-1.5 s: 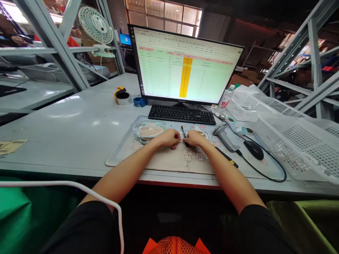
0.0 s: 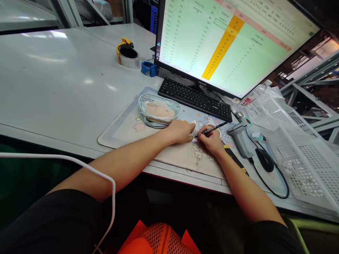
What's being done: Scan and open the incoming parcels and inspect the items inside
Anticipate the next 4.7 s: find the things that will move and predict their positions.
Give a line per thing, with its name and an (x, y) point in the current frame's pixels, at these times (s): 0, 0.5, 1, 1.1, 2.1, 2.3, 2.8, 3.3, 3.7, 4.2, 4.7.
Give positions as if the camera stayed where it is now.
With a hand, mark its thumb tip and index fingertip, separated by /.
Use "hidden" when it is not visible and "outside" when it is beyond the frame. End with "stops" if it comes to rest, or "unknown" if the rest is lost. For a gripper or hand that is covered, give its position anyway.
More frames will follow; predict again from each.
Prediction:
black pen: (213, 129) (210, 131) (211, 131) (211, 131) (211, 130) (212, 130) (224, 134) (227, 135) (224, 137) (215, 142) (214, 143)
left hand: (191, 138)/(190, 133) (191, 137)/(190, 132) (191, 137)/(190, 132) (191, 137)/(190, 132) (191, 137)/(189, 132) (191, 138)/(189, 132) (198, 129)/(197, 129) (207, 133)/(203, 135) (210, 137)/(212, 135) (190, 102)/(186, 89) (167, 120)/(163, 102)
right hand: (198, 135)/(199, 136) (197, 137)/(197, 138) (197, 138)/(198, 138) (198, 138)/(198, 138) (199, 139)/(199, 139) (199, 138)/(199, 138) (211, 130)/(207, 131) (226, 124)/(211, 128) (213, 126)/(197, 122) (209, 127)/(216, 125) (195, 147)/(196, 145)

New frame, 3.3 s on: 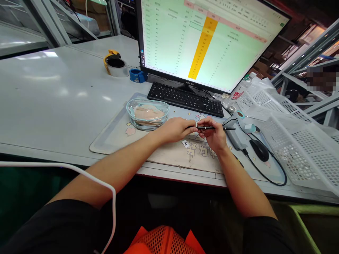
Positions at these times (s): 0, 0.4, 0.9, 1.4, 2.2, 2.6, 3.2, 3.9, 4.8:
clear pouch with light blue trim: (148, 114) (148, 114) (148, 114) (157, 117) (175, 129) (177, 131) (175, 135) (187, 110) (185, 133)
black pen: (213, 128) (211, 131) (206, 137) stops
small white label sticker: (186, 143) (186, 143) (186, 143) (187, 143) (183, 130) hidden hidden hidden (189, 126)
left hand: (196, 129)/(194, 132) (199, 132)/(202, 130) (173, 101)/(169, 89) (156, 122)/(152, 104) (176, 130)/(172, 115) (176, 139)/(173, 122) (175, 140)/(171, 125) (184, 113)/(175, 96) (183, 129)/(187, 119)
right hand: (212, 118)/(200, 124) (200, 121)/(186, 120) (200, 124)/(207, 121) (188, 144)/(189, 143) (183, 129)/(180, 132) (173, 137)/(169, 128) (202, 124)/(200, 129) (199, 121)/(200, 114) (198, 131)/(198, 125)

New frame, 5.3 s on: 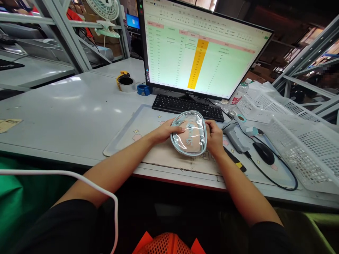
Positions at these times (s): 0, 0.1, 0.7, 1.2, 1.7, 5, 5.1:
clear pouch with light blue trim: (189, 133) (189, 132) (175, 113) (176, 112) (196, 117) hidden hidden
small white label sticker: (191, 127) (191, 125) (165, 106) (168, 107) (190, 116) hidden hidden
left hand: (185, 131)/(187, 123) (186, 129)/(187, 123) (167, 108)/(165, 108) (166, 107)/(164, 108) (184, 117)/(180, 116) unknown
right hand: (205, 124)/(201, 124) (207, 123)/(202, 124) (198, 127)/(195, 127) (184, 135)/(181, 134) (180, 137)/(175, 131) (257, 151)/(260, 143) (257, 151)/(259, 143)

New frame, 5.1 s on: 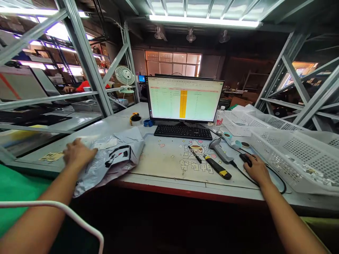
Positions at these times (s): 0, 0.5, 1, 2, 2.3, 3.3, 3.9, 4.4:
left hand: (101, 141)/(87, 134) (164, 131)/(162, 127) (170, 134)/(165, 130) (171, 135)/(167, 130) (171, 135)/(168, 132) (171, 135)/(168, 131) (171, 136)/(169, 132) (165, 126)/(161, 119)

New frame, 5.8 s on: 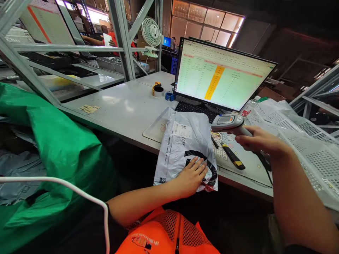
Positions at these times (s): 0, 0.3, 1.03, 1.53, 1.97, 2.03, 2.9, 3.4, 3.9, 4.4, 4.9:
grey plastic mailer parcel: (186, 150) (187, 149) (185, 151) (180, 159) (180, 159) (180, 159) (156, 128) (154, 131) (160, 142) (163, 142) (167, 145)
grey barcode scanner: (231, 125) (218, 123) (237, 132) (237, 127) (237, 131) (237, 132) (238, 142) stops
black and yellow utility knife: (233, 157) (233, 157) (233, 157) (233, 157) (231, 155) (231, 154) (228, 151) (243, 150) (154, 127) (225, 147) (233, 155)
left hand: (203, 182)/(208, 169) (204, 182)/(208, 170) (208, 192)/(212, 172) (173, 134)/(172, 126) (170, 130)/(165, 122) (170, 130)/(165, 122) (139, 103)/(134, 104) (178, 151)/(185, 152) (182, 164)/(194, 160) (185, 166)/(196, 161) (164, 131)/(167, 123)
right hand: (232, 138)/(234, 138) (221, 137)/(218, 135) (231, 136)/(233, 137) (232, 126)/(235, 125) (218, 123)/(219, 118) (218, 122)/(219, 117) (229, 154)/(230, 148) (243, 153)/(242, 147) (160, 128)/(155, 127) (226, 151)/(223, 146) (204, 142)/(201, 137)

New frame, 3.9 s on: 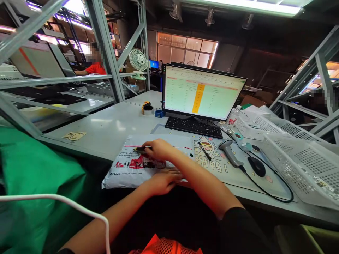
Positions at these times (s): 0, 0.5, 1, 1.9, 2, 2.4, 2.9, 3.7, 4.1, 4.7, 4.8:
grey plastic mailer parcel: (151, 162) (154, 162) (159, 164) (162, 161) (163, 160) (168, 163) (170, 166) (169, 164) (165, 167) (161, 170) (163, 170)
black and yellow utility knife: (143, 149) (217, 159) (226, 166) (226, 166) (226, 166) (226, 166) (226, 166) (226, 166) (220, 158) (163, 159) (168, 158)
left hand: (176, 184)/(189, 178) (179, 186)/(191, 178) (155, 151)/(157, 141) (157, 153)/(160, 148) (156, 151)/(158, 148) (157, 140)/(155, 146) (159, 144)/(162, 143) (163, 152)/(163, 151) (161, 150)/(161, 150) (156, 146)/(161, 151) (156, 147)/(160, 152)
right hand: (150, 149)/(145, 148) (220, 162)/(216, 157) (195, 157)/(193, 151) (157, 155)/(159, 157) (156, 153)/(159, 155) (163, 187)/(166, 191) (172, 159)/(172, 155) (168, 156)/(168, 155) (216, 158)/(217, 153) (169, 159)/(171, 160) (175, 158)/(178, 160)

